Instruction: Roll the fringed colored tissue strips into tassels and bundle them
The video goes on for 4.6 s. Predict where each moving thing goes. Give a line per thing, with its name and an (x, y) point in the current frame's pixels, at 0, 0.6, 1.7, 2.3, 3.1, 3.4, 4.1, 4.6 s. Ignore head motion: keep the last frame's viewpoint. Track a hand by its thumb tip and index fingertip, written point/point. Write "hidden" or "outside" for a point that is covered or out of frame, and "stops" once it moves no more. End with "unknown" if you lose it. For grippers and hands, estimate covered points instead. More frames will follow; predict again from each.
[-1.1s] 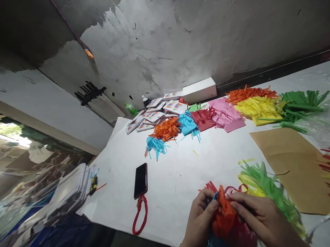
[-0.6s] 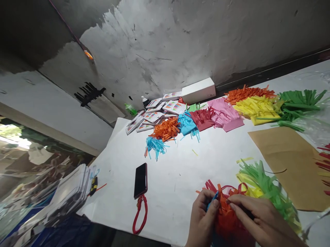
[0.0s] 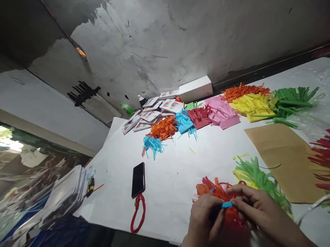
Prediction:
multicolored tissue tassel garland: (235, 206) (236, 208) (236, 207) (228, 204) (233, 208) stops
left hand: (222, 210)/(225, 209) (223, 197)/(223, 201) (221, 205)/(226, 204) (188, 185)/(185, 179) (218, 189)/(218, 197) (223, 196)/(221, 201) (217, 194)/(217, 192) (215, 192)/(214, 197)
right hand: (228, 200)/(228, 207) (227, 191)/(221, 193) (233, 199)/(225, 200) (235, 185)/(233, 192) (225, 197)/(223, 204) (225, 199)/(223, 200) (232, 196)/(231, 205) (225, 204)/(224, 213)

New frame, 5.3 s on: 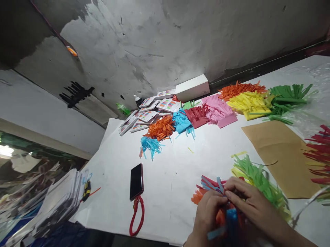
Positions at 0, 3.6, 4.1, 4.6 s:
multicolored tissue tassel garland: (233, 204) hidden outside (257, 154)
right hand: (224, 189)/(225, 197) (288, 192)/(278, 193) unknown

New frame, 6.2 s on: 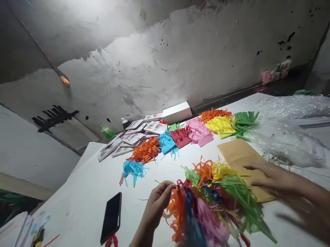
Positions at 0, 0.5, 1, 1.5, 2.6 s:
multicolored tissue tassel garland: (211, 202) (208, 204) (204, 184) (214, 187) (187, 205)
left hand: (173, 184)/(175, 190) (165, 188)/(167, 195) (210, 200)/(212, 200) (225, 206)/(228, 199) (199, 179)/(202, 186)
right hand: (241, 181)/(237, 169) (220, 176)/(227, 184) (205, 192)/(209, 209) (226, 201)/(234, 218) (254, 169)/(247, 160)

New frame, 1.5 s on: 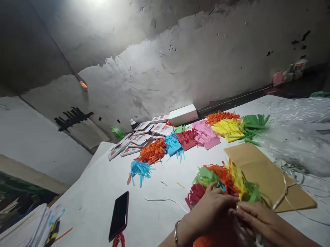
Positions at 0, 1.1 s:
multicolored tissue tassel garland: (222, 192) (194, 208)
left hand: (233, 213)/(237, 206) (206, 182)/(210, 190)
right hand: (235, 208)/(244, 227) (265, 175)/(257, 165)

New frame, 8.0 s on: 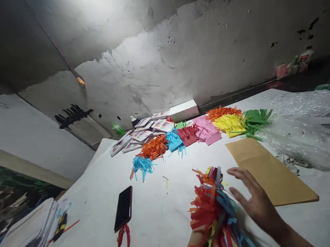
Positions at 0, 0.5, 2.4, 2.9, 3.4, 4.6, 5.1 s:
multicolored tissue tassel garland: (213, 203) (212, 200) hidden (196, 204) stops
right hand: (225, 190)/(219, 175) (205, 205)/(197, 190) unknown

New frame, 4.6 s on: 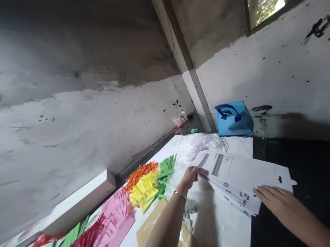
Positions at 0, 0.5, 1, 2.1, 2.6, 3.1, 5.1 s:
flat white printed packaging box: (242, 174) (211, 246) outside outside outside hidden hidden
left hand: (202, 170)/(200, 169) outside/(231, 217) unknown

